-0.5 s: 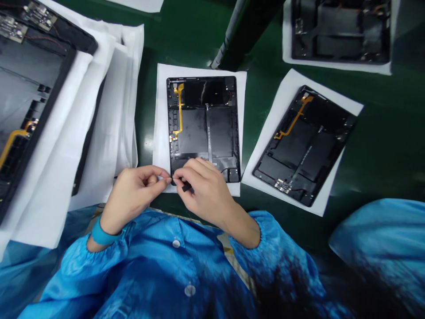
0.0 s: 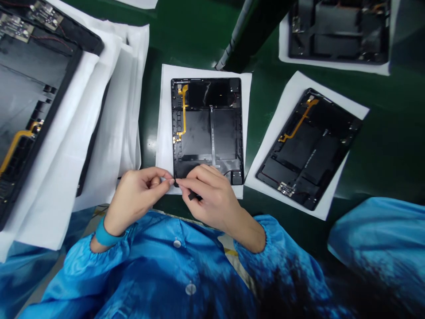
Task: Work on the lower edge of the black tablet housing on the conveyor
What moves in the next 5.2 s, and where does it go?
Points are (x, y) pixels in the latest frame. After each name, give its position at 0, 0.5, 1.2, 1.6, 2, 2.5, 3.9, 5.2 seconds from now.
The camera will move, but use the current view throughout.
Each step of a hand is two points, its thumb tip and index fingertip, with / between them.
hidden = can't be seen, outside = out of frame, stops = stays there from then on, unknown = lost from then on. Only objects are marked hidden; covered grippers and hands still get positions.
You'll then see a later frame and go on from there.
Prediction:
black plastic pry tool: (193, 195) (194, 194) (194, 194) (190, 187) (189, 190) (185, 190) (190, 190) (189, 179)
left hand: (173, 180)/(171, 184) (172, 178)/(171, 183) (172, 178)/(171, 183) (172, 179)/(170, 184) (173, 181)/(171, 183) (172, 182)/(172, 181) (169, 179)/(171, 182) (159, 179)/(163, 181)
right hand: (186, 185)/(177, 190) (189, 184)/(178, 186) (189, 184)/(179, 186) (183, 179)/(179, 181) (183, 181)/(180, 184) (184, 181)/(180, 183) (183, 182)/(180, 187) (179, 179)/(177, 185)

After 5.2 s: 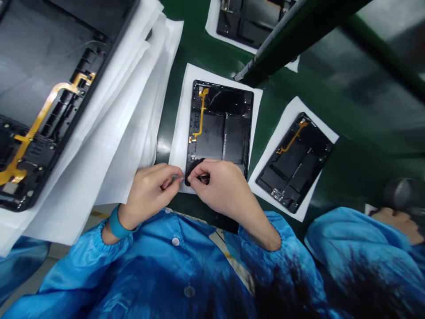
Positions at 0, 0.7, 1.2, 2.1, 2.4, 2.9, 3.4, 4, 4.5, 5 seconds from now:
left hand: (178, 176)/(182, 179) (177, 175)/(182, 178) (183, 180)/(185, 185) (203, 178)/(190, 182) (203, 177)/(190, 181) (206, 180)/(193, 182) (205, 180)/(188, 181) (205, 181)/(191, 181) (210, 181)/(195, 182) (206, 179)/(192, 182)
right hand: (194, 178)/(191, 183) (193, 178)/(190, 181) (194, 178)/(194, 178) (201, 177)/(199, 177) (200, 178)/(199, 177) (202, 178)/(199, 178) (205, 178)/(201, 178) (205, 178)/(202, 178) (204, 179)/(201, 177) (208, 178)/(205, 178)

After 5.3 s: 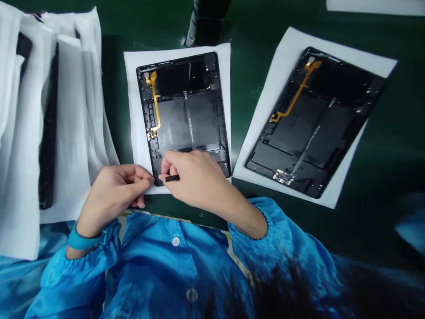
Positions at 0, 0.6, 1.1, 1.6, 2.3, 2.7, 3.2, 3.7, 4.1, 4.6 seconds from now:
black plastic pry tool: (172, 178) (173, 178) (188, 179) hidden hidden hidden (185, 174) (185, 172) (189, 172) (189, 165)
left hand: (156, 181)/(152, 182) (153, 181)/(149, 184) (151, 189)/(155, 188) (138, 187)/(146, 178) (138, 188)/(152, 184) (144, 186)/(159, 180) (139, 186)/(163, 178) (144, 186)/(168, 177) stops
right hand: (168, 176)/(165, 176) (167, 175)/(165, 177) (177, 173)/(175, 177) (170, 183)/(171, 183) (167, 181)/(171, 182) (170, 180)/(171, 183) (175, 170)/(164, 171) (169, 172)/(170, 178) (173, 170)/(173, 179) (177, 166)/(176, 173)

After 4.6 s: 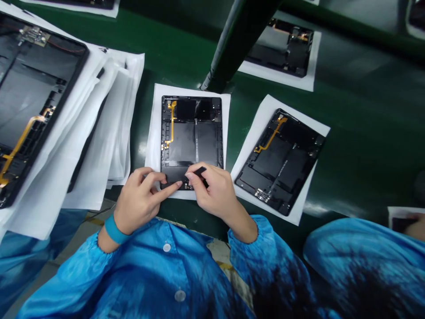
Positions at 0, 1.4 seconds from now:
black plastic pry tool: (199, 173) (186, 182)
left hand: (153, 185)/(181, 181) (146, 188)/(159, 187)
right hand: (190, 172)/(187, 178) (173, 178)/(166, 182)

